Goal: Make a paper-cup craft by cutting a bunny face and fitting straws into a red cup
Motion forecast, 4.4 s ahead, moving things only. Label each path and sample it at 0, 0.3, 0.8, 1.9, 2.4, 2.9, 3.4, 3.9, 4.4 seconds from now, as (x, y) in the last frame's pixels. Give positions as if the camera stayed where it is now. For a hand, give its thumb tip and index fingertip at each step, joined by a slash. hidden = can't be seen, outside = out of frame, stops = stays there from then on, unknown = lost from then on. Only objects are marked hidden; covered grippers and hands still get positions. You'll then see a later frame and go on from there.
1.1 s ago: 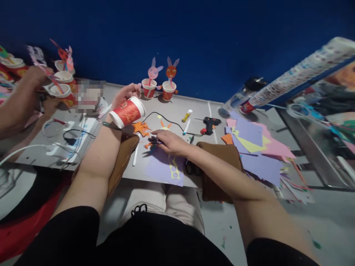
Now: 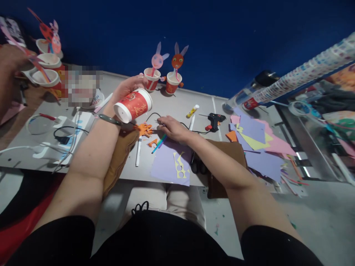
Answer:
red paper cup: (134, 106) (134, 107) (169, 124) (193, 122) (199, 129) (201, 122) (196, 120) (194, 122) (188, 117)
small dark thread snips: (161, 123) (179, 119) (223, 116) (217, 123) (219, 123) (216, 129) (211, 131) (212, 131) (215, 129)
left hand: (144, 77)/(146, 81) (144, 79)/(148, 82) (183, 96)/(176, 102) (199, 133)/(190, 115) (199, 131)/(201, 121) (198, 133)/(192, 114) (199, 133)/(193, 114) (199, 136)/(195, 117) (197, 126)/(189, 112)
right hand: (160, 126)/(156, 127) (177, 120)/(176, 123) (211, 110)/(213, 121) (212, 121)/(205, 122) (209, 129)/(199, 114) (195, 131)/(212, 113) (196, 130)/(206, 114) (196, 131)/(204, 121) (209, 128)/(203, 131)

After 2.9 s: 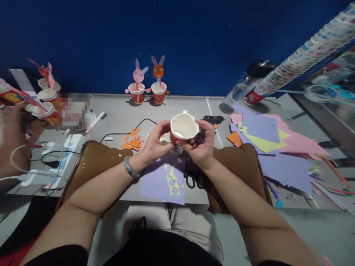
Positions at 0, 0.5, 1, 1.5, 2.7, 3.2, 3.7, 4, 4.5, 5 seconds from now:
red paper cup: (183, 130) (177, 129) (174, 132) (167, 127) hidden (166, 128) stops
small dark thread snips: (200, 136) (194, 139) (195, 139) (197, 137) (182, 138) (183, 142) (183, 144) stops
left hand: (180, 143)/(172, 123) (180, 143)/(174, 123) (179, 147)/(176, 125) (175, 136)/(169, 121) unknown
right hand: (176, 140)/(193, 119) (178, 140)/(186, 121) (178, 140)/(185, 129) (189, 137)/(186, 140) (180, 141)/(178, 142) (181, 134)/(176, 144) stops

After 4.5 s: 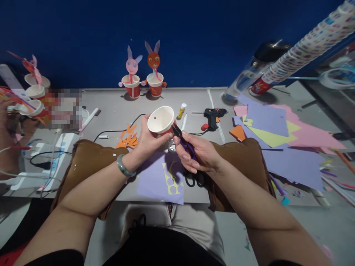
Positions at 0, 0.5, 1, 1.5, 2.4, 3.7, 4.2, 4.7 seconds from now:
small dark thread snips: (184, 142) (183, 141) (182, 138) (183, 139) (186, 137) stops
left hand: (173, 134)/(155, 117) (174, 134)/(156, 119) (175, 136)/(157, 119) (175, 137)/(158, 118) (174, 138)/(161, 117) (169, 131)/(165, 118) stops
right hand: (180, 129)/(175, 141) (178, 130)/(175, 141) (179, 130)/(177, 143) (180, 130)/(179, 144) (183, 128)/(182, 143) (184, 129)/(185, 144) stops

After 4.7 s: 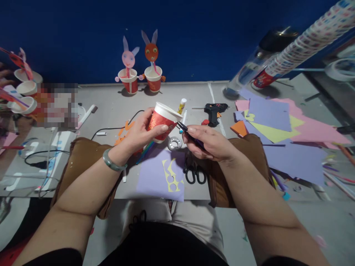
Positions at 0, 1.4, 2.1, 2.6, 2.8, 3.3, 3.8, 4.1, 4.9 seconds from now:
red paper cup: (164, 122) (164, 126) (164, 126) (165, 128) (165, 128) (166, 129) (171, 131) (172, 126) (174, 128)
small dark thread snips: (188, 133) (188, 136) (188, 134) (188, 137) (188, 137) (187, 133) (191, 133) (191, 131) (193, 139)
left hand: (170, 126)/(164, 116) (167, 129)/(165, 124) (168, 128)/(163, 124) (169, 130)/(165, 129) (168, 130)/(166, 129) (169, 130)/(168, 128) (176, 137)/(171, 124) (177, 140)/(168, 119) (179, 141)/(169, 121)
right hand: (185, 127)/(185, 141) (183, 130)/(187, 145) (183, 129)/(186, 145) (184, 130)/(187, 146) (184, 132)/(187, 146) (186, 131)/(189, 144) (179, 133)/(185, 132) (181, 132)/(184, 131) (183, 139)/(185, 136)

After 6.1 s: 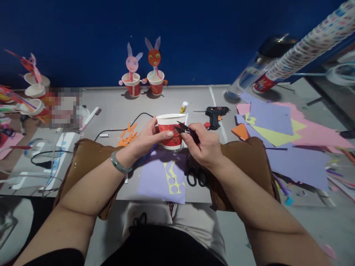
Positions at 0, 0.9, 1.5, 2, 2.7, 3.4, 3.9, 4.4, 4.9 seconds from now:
red paper cup: (171, 131) (171, 132) (169, 127) (165, 123) (162, 124) (165, 124) (171, 127) stops
left hand: (174, 132)/(171, 121) (175, 134)/(170, 122) (173, 131)/(169, 117) (175, 136)/(157, 119) (176, 136)/(152, 119) (177, 138)/(156, 122) (176, 138)/(163, 121) (173, 129)/(167, 120) (176, 134)/(163, 117)

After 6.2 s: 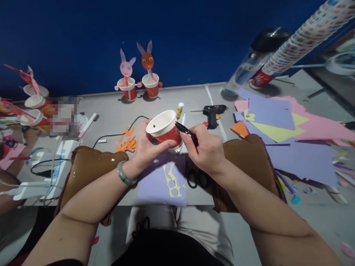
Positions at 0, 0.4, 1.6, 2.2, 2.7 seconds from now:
red paper cup: (164, 129) (166, 132) (166, 142) (165, 143) (164, 130)
small dark thread snips: (185, 130) (185, 130) (186, 133) (187, 136) (180, 135)
left hand: (174, 143)/(158, 124) (174, 143)/(162, 126) (166, 147)/(167, 133) (164, 147)/(169, 135) (172, 143)/(161, 125)
right hand: (182, 134)/(186, 136) (183, 134)/(189, 139) (185, 137)/(193, 139) (185, 139)/(194, 141) (179, 138)/(188, 145)

